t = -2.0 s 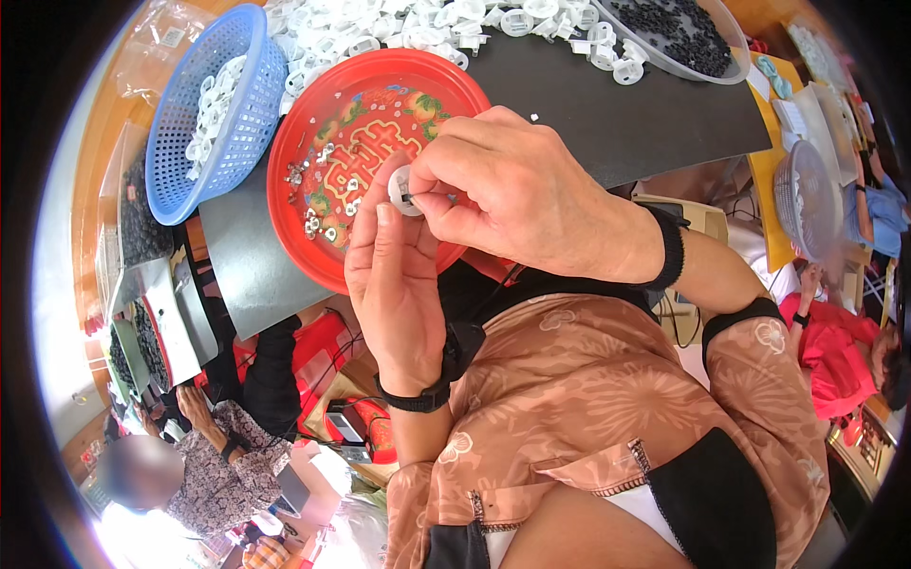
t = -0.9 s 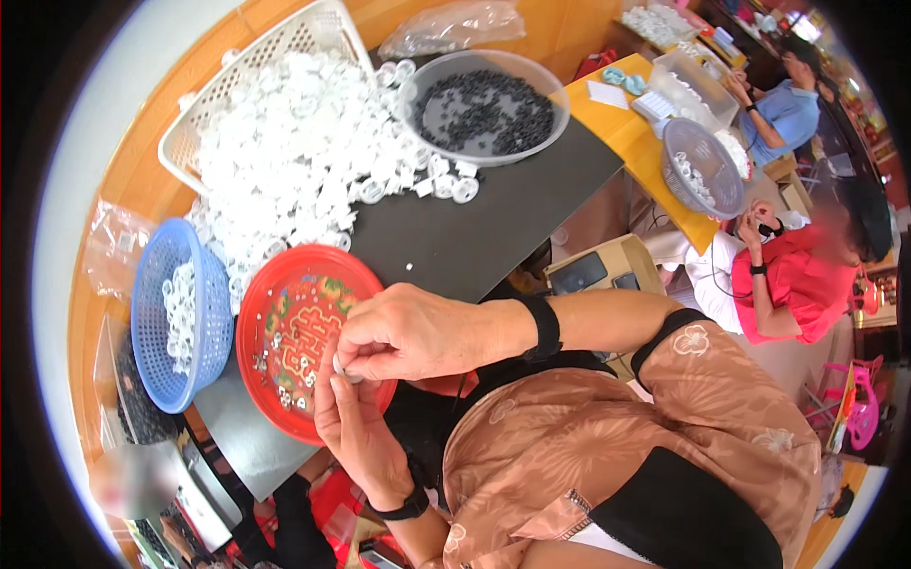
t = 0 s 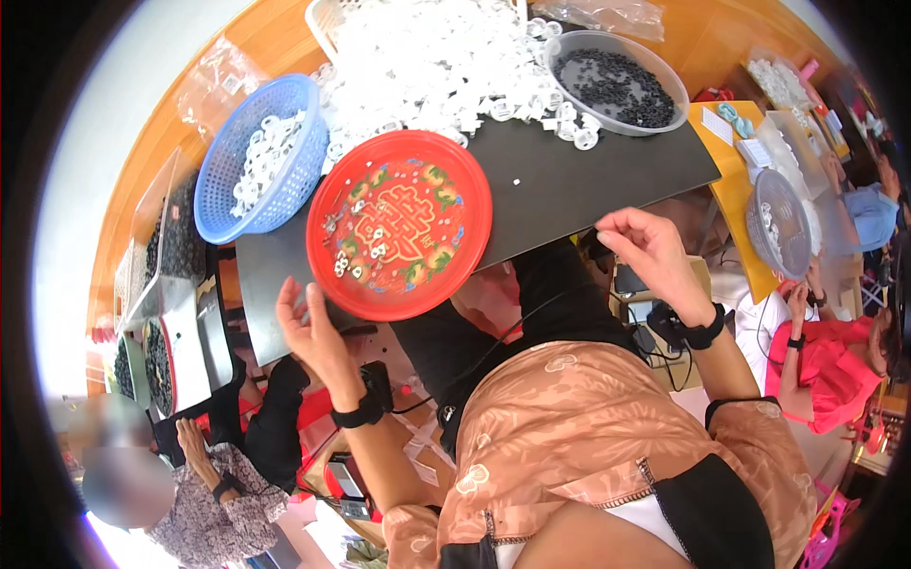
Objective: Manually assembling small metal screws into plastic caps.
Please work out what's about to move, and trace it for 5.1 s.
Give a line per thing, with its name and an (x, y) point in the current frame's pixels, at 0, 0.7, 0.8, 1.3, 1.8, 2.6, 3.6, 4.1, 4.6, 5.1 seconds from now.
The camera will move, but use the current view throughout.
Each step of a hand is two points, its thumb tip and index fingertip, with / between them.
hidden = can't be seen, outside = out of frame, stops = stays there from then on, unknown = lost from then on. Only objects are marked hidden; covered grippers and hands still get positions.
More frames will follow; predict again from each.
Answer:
clear bag of metal parts: (218, 88) (218, 88) (218, 88) (218, 88) (218, 88) (204, 91) (238, 169) (320, 154) (422, 106) (420, 144)
left hand: (310, 286)/(291, 279) (354, 297)/(333, 284) (353, 297)/(330, 285) (306, 279)/(306, 281) (306, 269)/(314, 276) (312, 270)/(315, 276) (330, 250)/(307, 237) (378, 245)/(308, 214) (311, 266)/(311, 231) (461, 280)/(458, 248)
right hand: (603, 236)/(602, 234) (498, 222)/(503, 179) (492, 227)/(496, 182) (506, 182)/(506, 145) (267, 49)/(288, 29) (211, 54)/(221, 62) (351, 16)/outside (394, 144)/(379, 150) (504, 75)/(499, 79) (491, 124)/(498, 102)

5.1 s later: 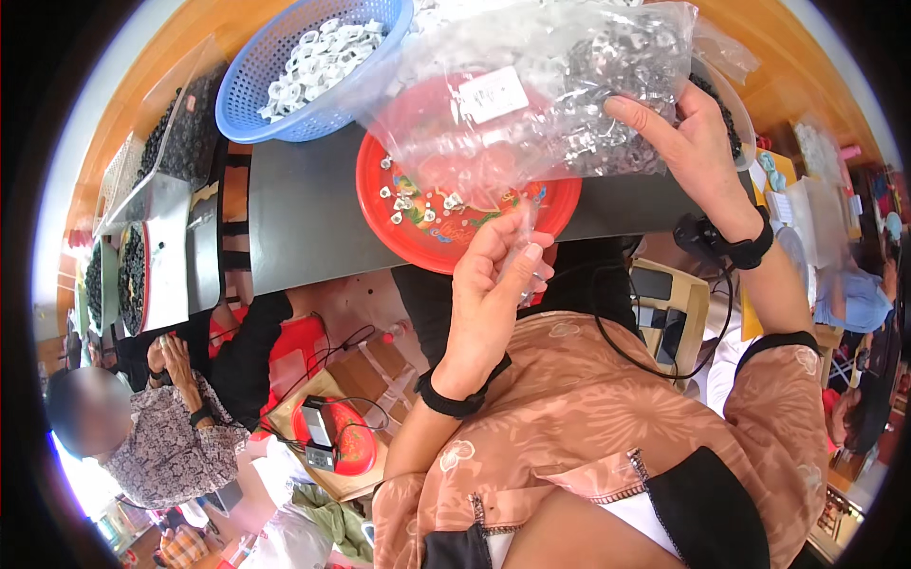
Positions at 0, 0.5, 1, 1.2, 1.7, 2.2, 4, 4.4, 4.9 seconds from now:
clear bag of metal parts: (527, 97) (535, 103) (551, 100) (548, 105) (564, 107) (608, 106) outside outside outside
left hand: (534, 250)/(532, 215) (537, 248)/(530, 212) (549, 248)/(539, 213) (555, 247)/(547, 213) (564, 244)/(557, 211) (543, 234)/(511, 199) outside (223, 11)/(226, 15) (202, 159)/(257, 170)
right hand: (618, 110)/(621, 89) (629, 113)/(627, 68) (656, 107)/(656, 68) (655, 117)/(655, 78) (666, 115)/(662, 83) (690, 134)/(672, 118) (648, 208)/(634, 201) stops

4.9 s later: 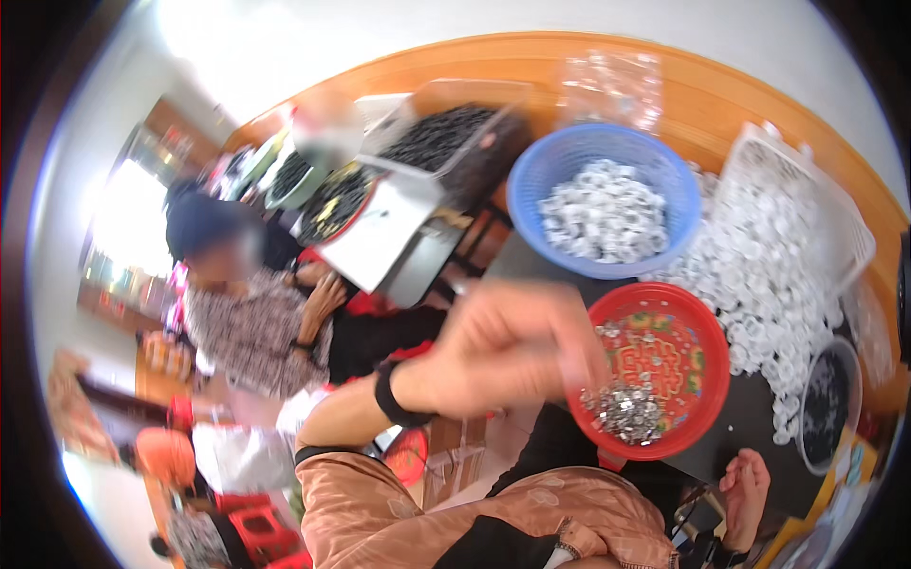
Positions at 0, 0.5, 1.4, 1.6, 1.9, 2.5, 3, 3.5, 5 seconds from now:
left hand: (568, 353)/(576, 358) (505, 521)/(503, 512) (515, 462)/(510, 457) (517, 452)/(512, 446) (499, 399)/(497, 390) (552, 319)/(548, 314) (557, 318)/(551, 312) (549, 320)/(541, 311) unknown
right hand: (746, 463)/(739, 453) (707, 513)/(702, 518) (627, 478)/(624, 474) (607, 477)/(604, 470) (640, 519)/(640, 510) (772, 507)/(778, 494) (844, 443)/(848, 438) (842, 444)/(848, 437) (787, 421)/(813, 373)

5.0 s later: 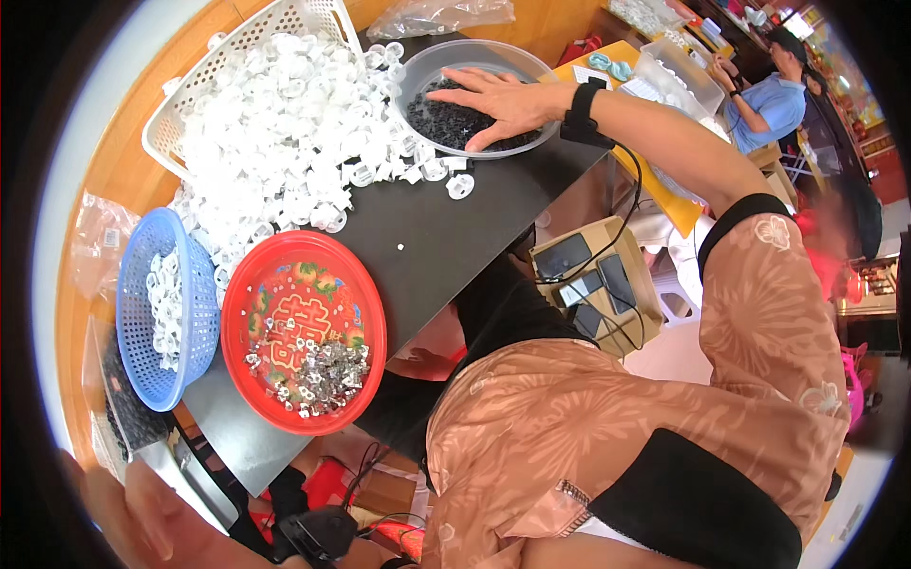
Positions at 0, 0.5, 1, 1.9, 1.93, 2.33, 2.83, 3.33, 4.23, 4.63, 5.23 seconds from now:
handful of small black parts: hidden hidden (445, 107) (485, 66) (487, 64) (378, 127) (309, 260) (333, 272) stops
right hand: (470, 150)/(434, 100) (437, 140)/(429, 119) (437, 114)/(449, 103) (458, 45)/(465, 65) (461, 41)/(466, 61) (339, 114)/(359, 142) (289, 279)/(307, 255) (278, 256)/(284, 244) (393, 239)/(397, 234) (393, 239)/(394, 237) (388, 218)/(387, 219)

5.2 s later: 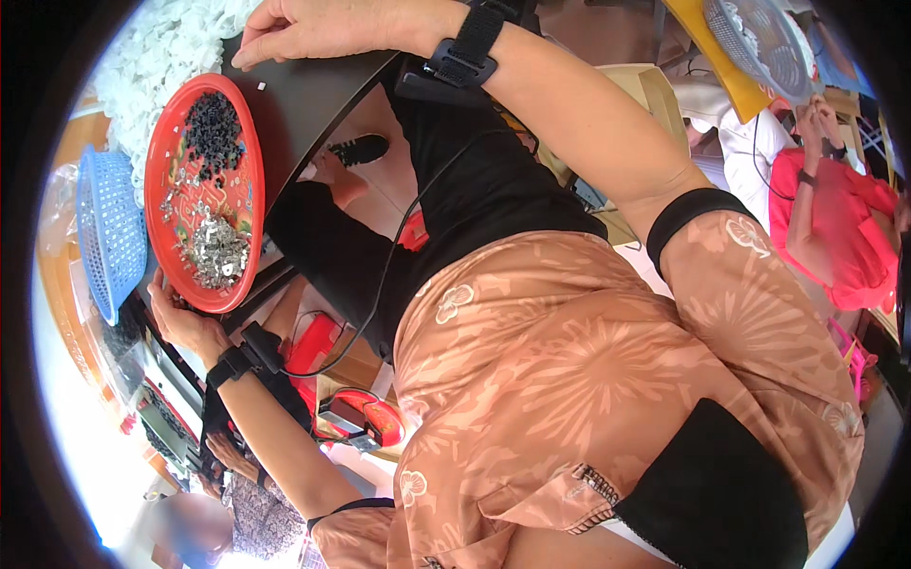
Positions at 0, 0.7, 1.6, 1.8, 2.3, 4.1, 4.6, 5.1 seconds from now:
right hand: (244, 54)/(257, 53) (245, 56)/(265, 53) (390, 156)/(415, 157) (561, 99)/(555, 102) (546, 85)/(598, 100) (595, 114)/(593, 120) (585, 110)/(586, 120) (563, 110)/(574, 122)

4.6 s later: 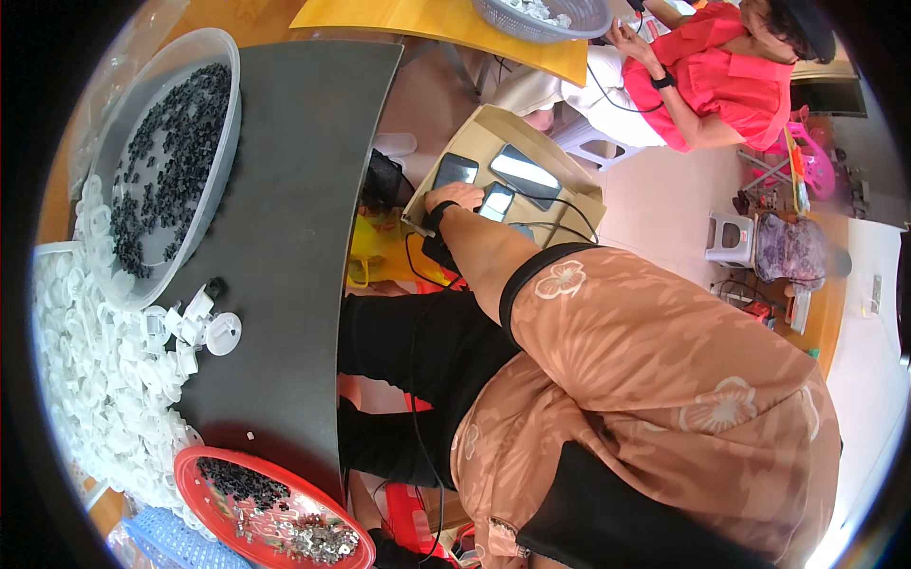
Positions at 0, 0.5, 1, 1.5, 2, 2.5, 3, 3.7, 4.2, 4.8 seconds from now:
right hand: (457, 186)/(464, 192) (441, 200)/(456, 201) (438, 211)/(459, 200) (449, 224)/(450, 219) (478, 154)/(472, 150) (379, 113)/(388, 129) (291, 243)/(285, 230) (312, 178)/(317, 174) (301, 189)/(319, 185) (308, 189)/(308, 184)

